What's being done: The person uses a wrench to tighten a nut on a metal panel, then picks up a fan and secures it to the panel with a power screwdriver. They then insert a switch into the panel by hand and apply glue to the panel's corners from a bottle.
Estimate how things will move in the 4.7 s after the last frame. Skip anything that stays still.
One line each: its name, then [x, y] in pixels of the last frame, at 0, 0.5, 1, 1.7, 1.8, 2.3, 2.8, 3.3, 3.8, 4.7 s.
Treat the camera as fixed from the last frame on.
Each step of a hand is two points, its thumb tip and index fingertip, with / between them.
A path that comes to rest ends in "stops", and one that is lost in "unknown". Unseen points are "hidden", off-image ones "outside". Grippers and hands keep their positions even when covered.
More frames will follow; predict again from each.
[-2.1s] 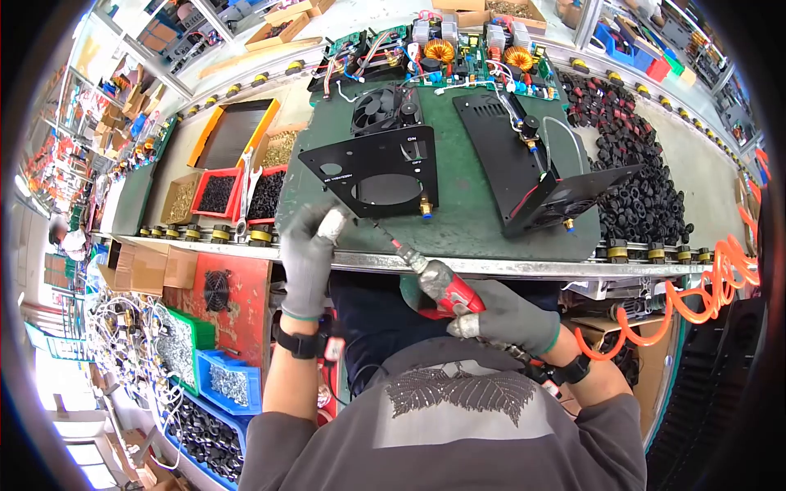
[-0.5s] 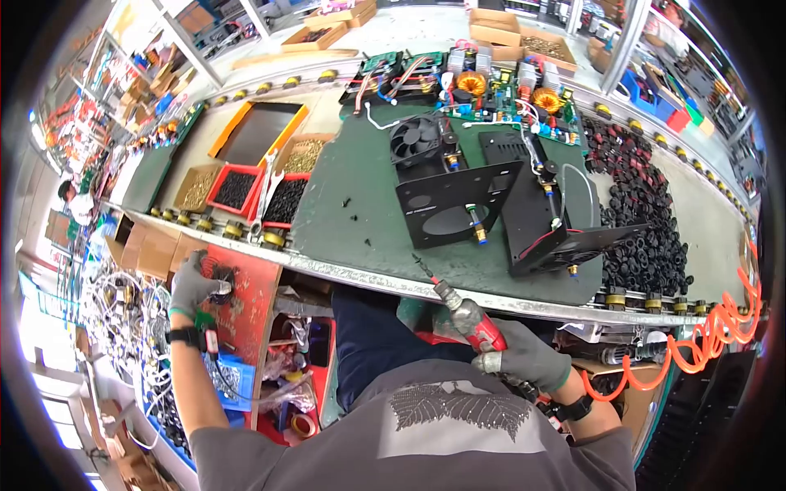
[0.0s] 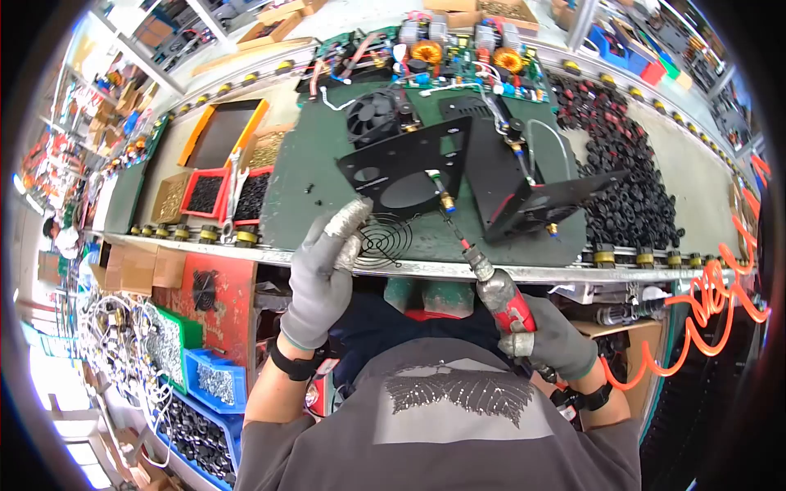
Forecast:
red pneumatic screwdriver: [508, 309] [519, 284] [508, 273] [508, 267] [509, 266] [512, 267] [519, 267] [529, 278] [523, 274] [506, 271]
black bent metal panel: [405, 166] [405, 157] [406, 160] [402, 169] [402, 169] [402, 169] [402, 164] [407, 173] [384, 151] [404, 167]
round wire fan grille: [382, 239] [420, 191] stops
black cooling fan: [375, 118] [375, 118] [375, 118] [369, 119] [373, 118] [372, 108] [407, 172] [419, 183] [391, 168] hidden
left hand: [359, 240]/[362, 211] [408, 209]/[391, 195] [405, 213]/[369, 184] [368, 99]/[382, 88] [371, 104]/[388, 92] [353, 96]/[355, 72] [389, 151]/[411, 147] [396, 155]/[418, 152] [353, 161]/[391, 147] [326, 218]/[319, 203]
right hand: [500, 346]/[488, 308] [510, 319]/[505, 307] [501, 304]/[503, 300] [504, 303]/[505, 298] [504, 304]/[504, 297] [502, 306]/[507, 299] [504, 309]/[507, 290] [501, 314]/[516, 291] [501, 312]/[507, 298] [504, 304]/[501, 309]

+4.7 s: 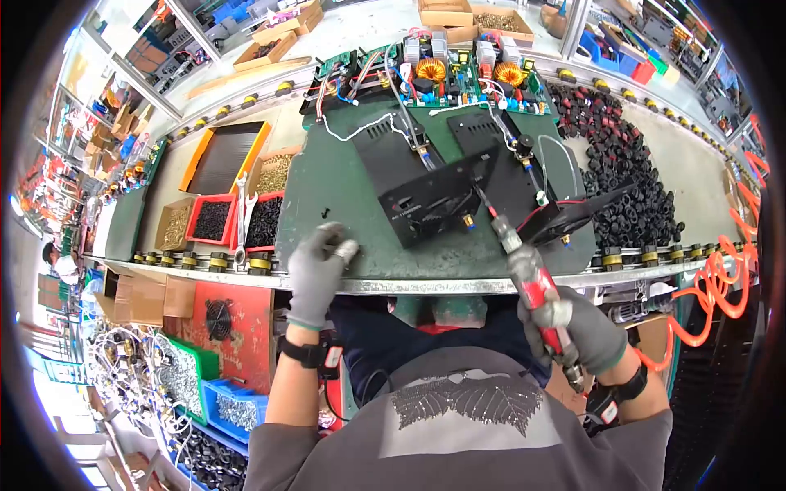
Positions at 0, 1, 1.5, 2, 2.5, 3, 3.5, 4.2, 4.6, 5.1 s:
red pneumatic screwdriver: [536, 285] [482, 326] [510, 316] [497, 315] [492, 319] [514, 335] [484, 325] [480, 320] [475, 324] [487, 329]
left hand: [347, 243]/[339, 228] [394, 252]/[408, 259] [417, 237]/[399, 217] [431, 226]/[415, 225] [437, 228]/[419, 231] [342, 237]/[329, 220] [341, 230]/[333, 216] [355, 222]/[349, 218] [379, 259]/[391, 261] [398, 255]/[405, 271]
right hand: [538, 316]/[532, 320] [485, 363]/[483, 345] [510, 352]/[501, 340] [490, 351]/[496, 348] [484, 351]/[481, 350] [513, 372]/[515, 362] [484, 358]/[491, 355] [480, 349]/[482, 345] [477, 353]/[477, 347] [487, 362]/[489, 354]

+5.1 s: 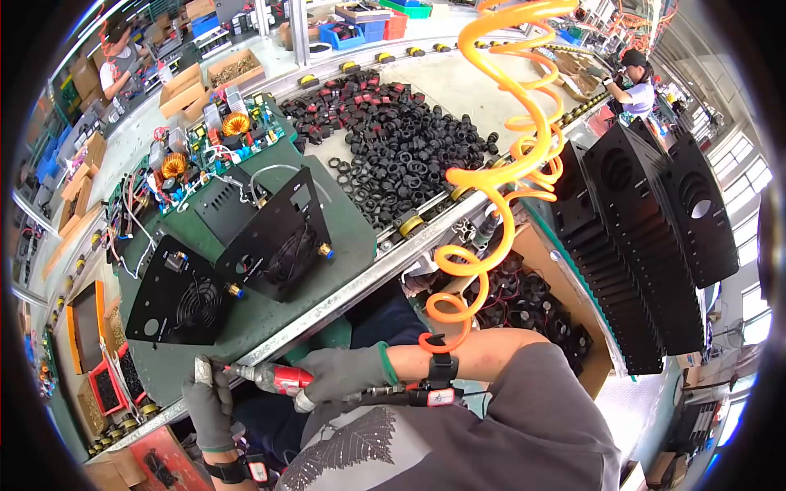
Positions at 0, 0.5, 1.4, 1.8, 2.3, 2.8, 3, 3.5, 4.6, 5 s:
red pneumatic screwdriver: [286, 381] [287, 371] [289, 382] [285, 377] [275, 383] [272, 381] [274, 380] [305, 340] [283, 335] [431, 322]
black bent metal panel: [179, 295] [180, 292] [179, 292] [179, 292] [179, 292] [179, 292] [179, 292] [179, 288] [189, 282] [188, 284]
left hand: [194, 357]/[212, 363] [176, 337]/[164, 315] [151, 346]/[141, 345] [151, 349]/[150, 351] [182, 359]/[203, 365] [189, 351]/[209, 353] [189, 352]/[211, 350] [197, 342]/[178, 325] [207, 340]/[192, 313] [153, 335]/[149, 329]
right hand: [302, 409]/[308, 398] [296, 402]/[290, 386] [303, 410]/[302, 397] [299, 408]/[304, 394] [290, 413]/[297, 397] [286, 410]/[299, 398] [288, 408]/[301, 398] [310, 369]/[317, 364] [289, 366]/[304, 355] [457, 346]/[458, 312]

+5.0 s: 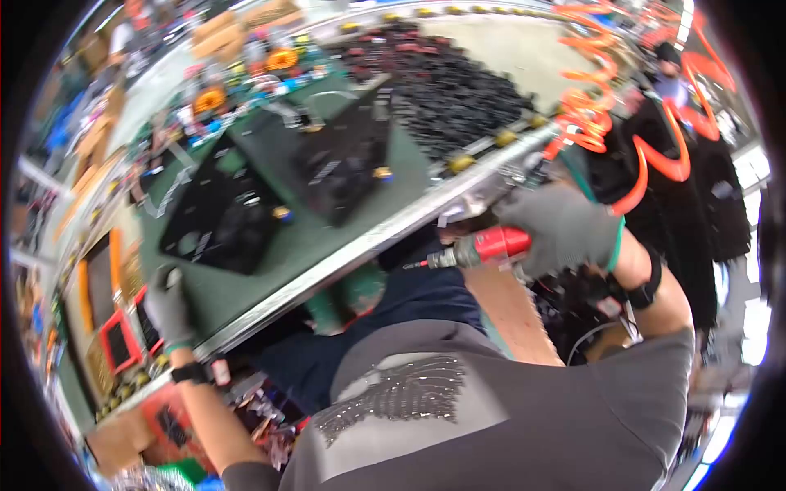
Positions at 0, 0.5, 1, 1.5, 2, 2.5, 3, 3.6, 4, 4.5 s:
black bent metal panel: [224, 209] [224, 209] [224, 209] [185, 249] [194, 258] [183, 260] stops
black bent metal panel: [338, 153] [338, 153] [338, 153] [269, 198] [260, 191] stops
red rocker switch: hidden hidden hidden hidden hidden hidden hidden outside [254, 260] [274, 213]
red rocker switch: hidden hidden hidden hidden hidden hidden hidden hidden [316, 239] [329, 219]
left hand: [175, 274]/[171, 268] [134, 310]/[132, 305] [243, 270]/[205, 229] [206, 295]/[181, 262] [207, 313]/[167, 306] [191, 301]/[171, 297] [173, 297]/[176, 285] [128, 341]/[106, 327] [256, 301]/[274, 256] [283, 268]/[239, 219]
right hand: [520, 269]/[519, 237] [522, 258]/[534, 239] [484, 252]/[493, 239] [335, 214]/[329, 186] [375, 63]/[373, 61] [363, 76]/[363, 72] [358, 78]/[353, 74] outside [266, 294]/[192, 250] [332, 258]/[303, 224]

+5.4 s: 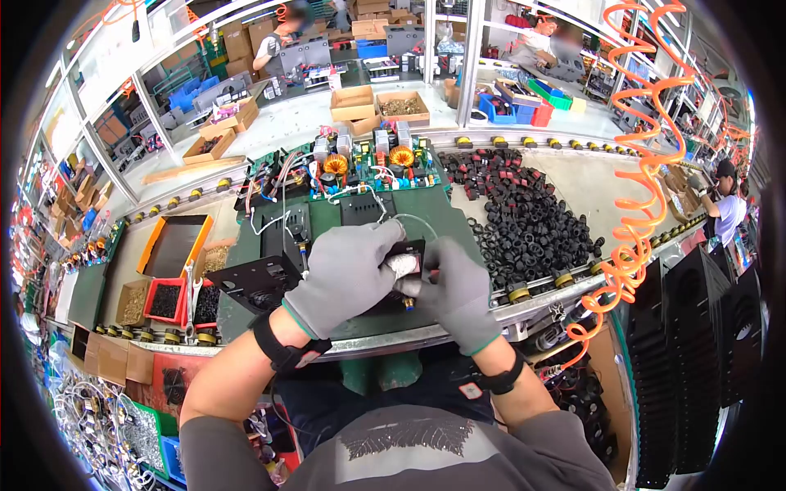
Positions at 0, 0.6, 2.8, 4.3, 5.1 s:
black bent metal panel: [395, 260] [356, 275] stops
red rocker switch: [408, 255] hidden [358, 269] stops
red rocker switch: [408, 315] [408, 323] [258, 284] stops
black plastic ring nut: hidden hidden hidden [455, 191] [436, 250]
left hand: [403, 264]/[400, 242] [353, 317]/[369, 300] [468, 321]/[466, 280] [419, 264]/[430, 264] [426, 244]/[450, 251]
right hand: [403, 279]/[429, 257] [371, 329]/[371, 260] [523, 184]/[526, 185] [454, 204]/[448, 196] [441, 257]/[431, 239]

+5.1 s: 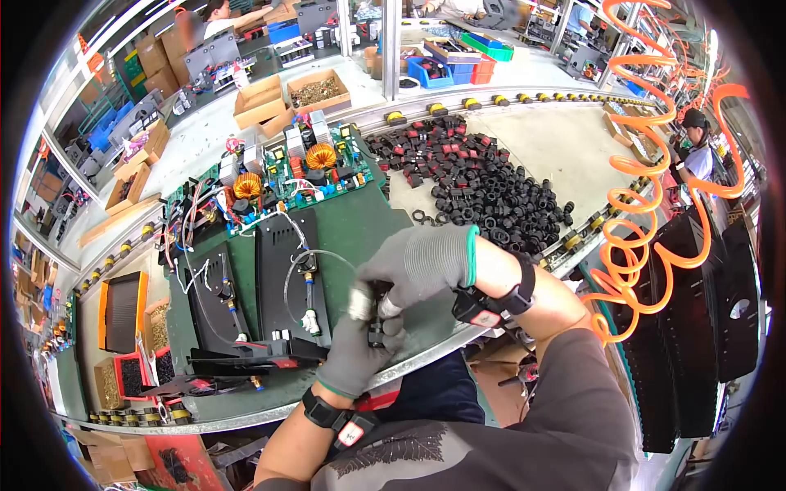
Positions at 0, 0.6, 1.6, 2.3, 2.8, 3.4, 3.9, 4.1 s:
black plastic cable gland: [376, 331] [318, 404] [142, 408] [140, 408] [142, 405] [145, 402] hidden hidden
left hand: [364, 288]/[397, 285] [315, 414]/[321, 385] [146, 395]/[134, 388] [144, 400]/[138, 395] [141, 402]/[140, 393] [149, 396]/[135, 385] [147, 405]/[128, 399] [150, 399]/[132, 387]
right hand: [385, 308]/[369, 277] [416, 195]/[419, 196] [152, 351]/[151, 338] [135, 372]/[141, 362] [142, 366]/[152, 359] [139, 366]/[151, 359] [127, 379]/[144, 372] [131, 382]/[138, 367]

